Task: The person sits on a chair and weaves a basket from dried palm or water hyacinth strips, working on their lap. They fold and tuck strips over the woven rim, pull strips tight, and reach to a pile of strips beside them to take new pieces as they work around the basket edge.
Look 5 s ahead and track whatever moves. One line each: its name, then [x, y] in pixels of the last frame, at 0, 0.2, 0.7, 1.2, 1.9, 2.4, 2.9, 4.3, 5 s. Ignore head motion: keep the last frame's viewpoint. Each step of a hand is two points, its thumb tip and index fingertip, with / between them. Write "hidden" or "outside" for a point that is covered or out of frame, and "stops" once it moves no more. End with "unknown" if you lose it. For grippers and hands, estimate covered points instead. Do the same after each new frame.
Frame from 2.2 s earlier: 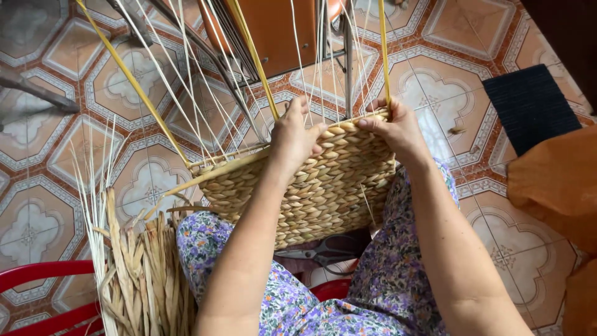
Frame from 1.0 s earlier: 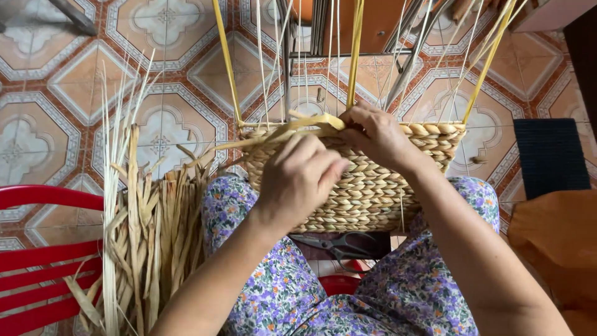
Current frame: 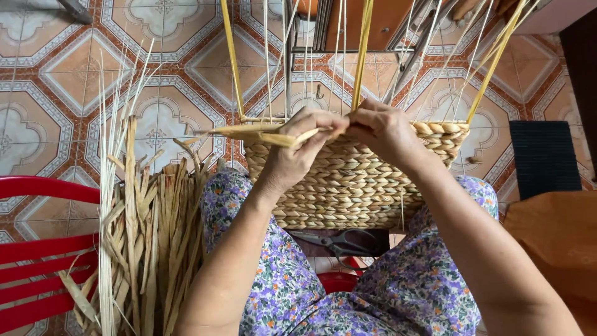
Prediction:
dried hyacinth weaving strip: [275, 138] [273, 115] [278, 158] [246, 95] [267, 89] [272, 126] [272, 105] [243, 75] [264, 151]
left hand: [328, 129]/[339, 125] [332, 120]/[340, 107] [317, 135]/[333, 111] [311, 134]/[308, 130] [325, 119]/[310, 113] [330, 144]/[326, 131] [317, 118]/[313, 128] [310, 124]/[309, 119] [315, 141]/[312, 121]
right hand: [349, 131]/[347, 122] [353, 120]/[355, 117] [347, 116]/[347, 111] [350, 116]/[355, 115] [334, 120]/[337, 116] [334, 117]/[336, 114] [330, 117]/[332, 121] [324, 119]/[329, 111] [316, 129]/[316, 123]

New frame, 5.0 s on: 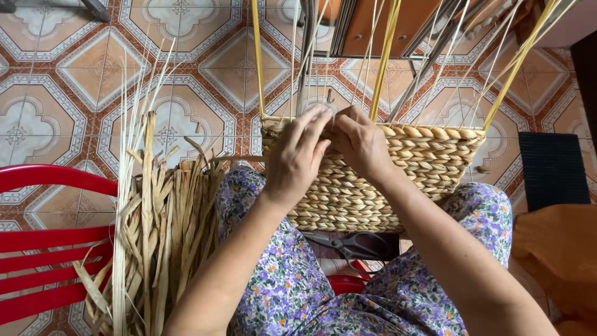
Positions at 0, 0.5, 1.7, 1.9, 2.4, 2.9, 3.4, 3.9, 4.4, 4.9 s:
dried hyacinth weaving strip: [280, 149] [276, 141] [287, 110] [267, 120] [266, 106] [201, 110] [257, 71] [244, 75] [229, 135] [225, 134]
left hand: [332, 141]/[330, 121] [306, 154]/[315, 125] [323, 130]/[319, 128] [301, 128]/[294, 118] [302, 142]/[298, 122] [297, 117]/[286, 113] [292, 95]/[301, 99] [294, 132]/[284, 115] [284, 142]/[281, 128] [290, 123]/[280, 123]
right hand: [332, 130]/[332, 124] [340, 116]/[343, 107] [326, 114]/[328, 110] [324, 122]/[321, 116] [326, 117]/[330, 109] [304, 124]/[308, 117] [317, 118]/[320, 116] [308, 124]/[307, 119] [309, 116]/[312, 105] [298, 119]/[300, 112]

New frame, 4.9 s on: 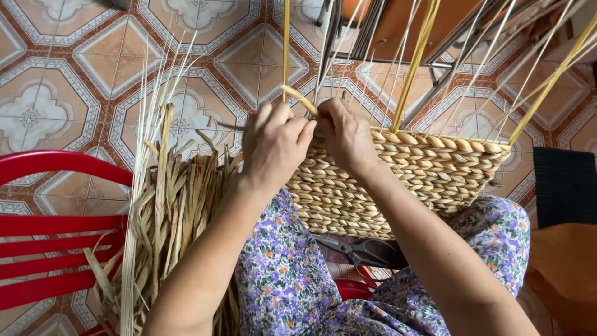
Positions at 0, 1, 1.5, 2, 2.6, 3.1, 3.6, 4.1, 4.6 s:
long dried hyacinth strip: [161, 179] [161, 179] [154, 187] [187, 182] [191, 178] [179, 162] [186, 155] [186, 157] [170, 162]
dried hyacinth weaving strip: [252, 129] [286, 144] [266, 153] [282, 151] [282, 151] hidden hidden hidden hidden
left hand: [315, 123]/[305, 122] [282, 121]/[277, 124] [178, 130]/[170, 130] [207, 138]/[211, 143] [319, 174]/[322, 148] [304, 122]/[304, 113] [314, 130]/[314, 124] [315, 130]/[308, 126] [277, 130]/[275, 121]
right hand: [321, 119]/[324, 112] [315, 118]/[320, 114] [329, 134]/[323, 125] [331, 148]/[327, 135] [327, 165]/[326, 162] [328, 119]/[330, 103] [334, 140]/[337, 139] [327, 120]/[330, 119] [320, 113]/[321, 111]

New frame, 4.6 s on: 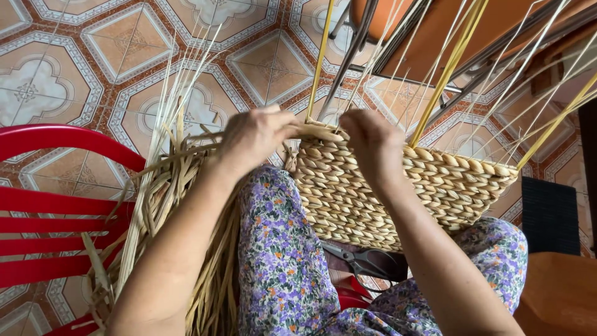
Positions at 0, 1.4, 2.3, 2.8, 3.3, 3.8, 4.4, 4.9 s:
long dried hyacinth strip: [191, 151] [187, 174] [170, 86] [168, 87] [452, 95] [454, 77] [407, 180] [379, 205]
left hand: [296, 132]/[295, 123] [306, 142]/[301, 123] [308, 140]/[303, 141] [303, 129]/[308, 128] [304, 124]/[312, 123] [312, 129]/[315, 132] [307, 122]/[317, 122] [305, 120]/[313, 118]
right hand: [342, 120]/[343, 118] [327, 115]/[329, 112] [310, 121]/[315, 116] [331, 143]/[314, 122] [311, 143]/[315, 128] [323, 153]/[316, 137] [318, 158]/[317, 134] [392, 191]/[385, 183]

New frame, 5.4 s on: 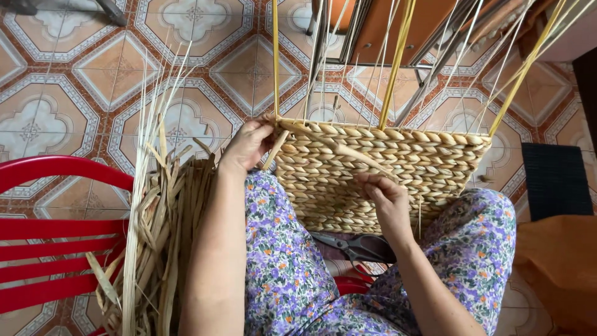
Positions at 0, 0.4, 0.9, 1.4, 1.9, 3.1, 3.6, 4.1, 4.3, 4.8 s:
long dried hyacinth strip: [338, 148] [331, 133] [327, 146] [292, 137] [215, 122] [232, 126] [194, 96] [193, 92] [191, 91] [201, 116]
left hand: [272, 125]/[276, 121] [272, 121]/[277, 121] [248, 112]/[255, 116] [231, 110]/[238, 115] [206, 118]/[217, 120] [265, 123]/[263, 143] [267, 124]/[271, 120] [263, 124]/[269, 125] [259, 124]/[267, 127] [294, 183]/[286, 184]
right hand: [369, 185]/[360, 178] [370, 184]/[362, 178] [369, 184]/[361, 177] [372, 183]/[363, 175] [373, 172]/[364, 165] [346, 146]/[351, 109] [345, 145]/[349, 132] [341, 150]/[343, 124] [297, 133]/[291, 121] [263, 126]/[275, 124]

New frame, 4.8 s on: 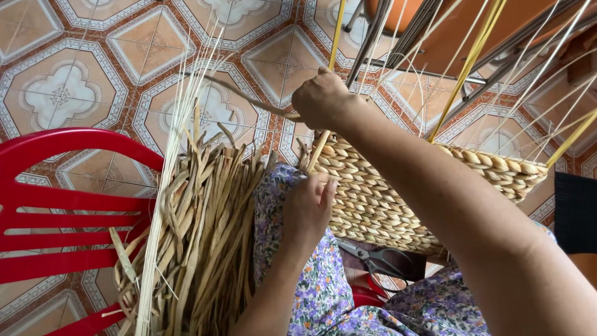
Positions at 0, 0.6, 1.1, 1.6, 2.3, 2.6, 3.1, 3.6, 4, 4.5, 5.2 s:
woven basket: [415, 194] [416, 194] [414, 191] [415, 190] [422, 195] [419, 195] [419, 194] [420, 194] stops
long dried hyacinth strip: [247, 98] [244, 79] [250, 78] [245, 85] [254, 152] [358, 204] [500, 133] [450, 188] [455, 178] [462, 193] [433, 162]
left hand: [333, 180]/[322, 180] [309, 124]/[313, 129] [320, 120]/[330, 117] [313, 111]/[323, 110] [331, 125]/[337, 122] [334, 122]/[334, 121] [329, 107]/[335, 115] [339, 109]/[346, 109] [343, 109]/[345, 108] [350, 117]/[353, 113] [349, 110]/[351, 105]
right hand: [307, 117]/[319, 117] [295, 97]/[304, 96] [340, 100]/[337, 93] [331, 109]/[334, 104] [345, 161]/[335, 150] [357, 130]/[356, 120] [344, 115]/[343, 117] [370, 132]/[385, 133] [342, 160]/[332, 152] [359, 121]/[361, 112] [387, 139]/[405, 140]

